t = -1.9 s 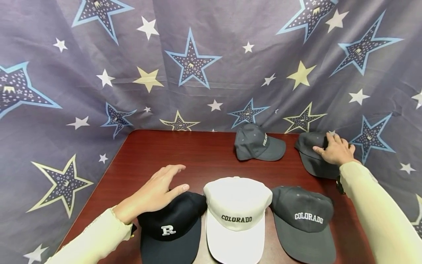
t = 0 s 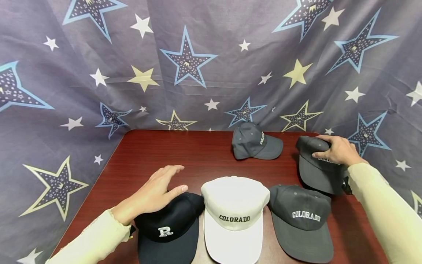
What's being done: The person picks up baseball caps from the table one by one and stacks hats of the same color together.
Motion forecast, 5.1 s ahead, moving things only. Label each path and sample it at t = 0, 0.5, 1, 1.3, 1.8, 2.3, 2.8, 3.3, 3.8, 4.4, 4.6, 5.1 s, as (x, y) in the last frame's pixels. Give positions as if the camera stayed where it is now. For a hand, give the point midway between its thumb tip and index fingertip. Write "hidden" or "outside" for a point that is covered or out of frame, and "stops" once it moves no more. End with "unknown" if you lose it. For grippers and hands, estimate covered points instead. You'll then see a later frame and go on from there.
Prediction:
dark gray Colorado cap: (320, 164) (330, 160) (325, 169) (319, 179) (311, 196) (305, 208) (301, 211) (301, 212) (302, 217) (304, 221) (305, 220) (301, 215)
right hand: (306, 145) (317, 139) (310, 146) (304, 155) (294, 170) (288, 183) (285, 190) (290, 197) (288, 200) (294, 211) (288, 204) (285, 187)

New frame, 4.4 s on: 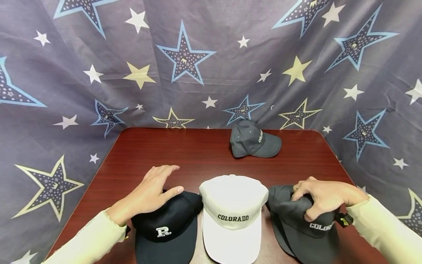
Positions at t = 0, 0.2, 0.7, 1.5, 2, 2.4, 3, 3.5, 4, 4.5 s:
dark gray Colorado cap: (305, 224) (306, 222) (303, 216) (296, 222) stops
blue-gray Colorado cap: (254, 141) (254, 141) (254, 141) (254, 141) (254, 141) (254, 141) (254, 141) (254, 141) (247, 144) (253, 150)
right hand: (293, 210) (287, 203) (284, 186) (286, 171) (284, 152) (271, 146) (250, 133) (242, 127) (240, 132) (245, 139)

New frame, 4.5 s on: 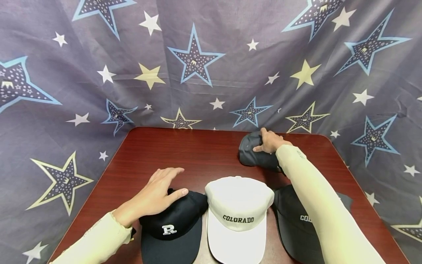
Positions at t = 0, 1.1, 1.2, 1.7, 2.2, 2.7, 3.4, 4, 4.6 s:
blue-gray Colorado cap: (260, 151) (270, 145) (272, 143) (286, 138) (303, 146) (318, 170) (336, 214) (321, 219) (322, 225)
right hand: (251, 141) (265, 133) (266, 131) (282, 124) (298, 130) (314, 152) (325, 189) (308, 199) (310, 208)

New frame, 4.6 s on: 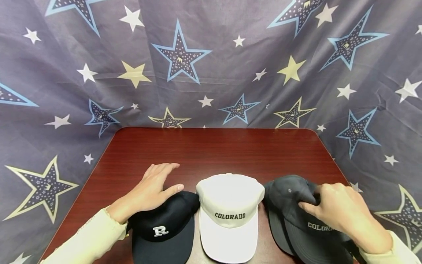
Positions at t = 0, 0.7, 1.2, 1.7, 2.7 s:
blue-gray Colorado cap: (310, 219) (303, 205) (303, 206) (299, 205) (298, 206)
right hand: (299, 202) (299, 181) (308, 179) (294, 176) (280, 173)

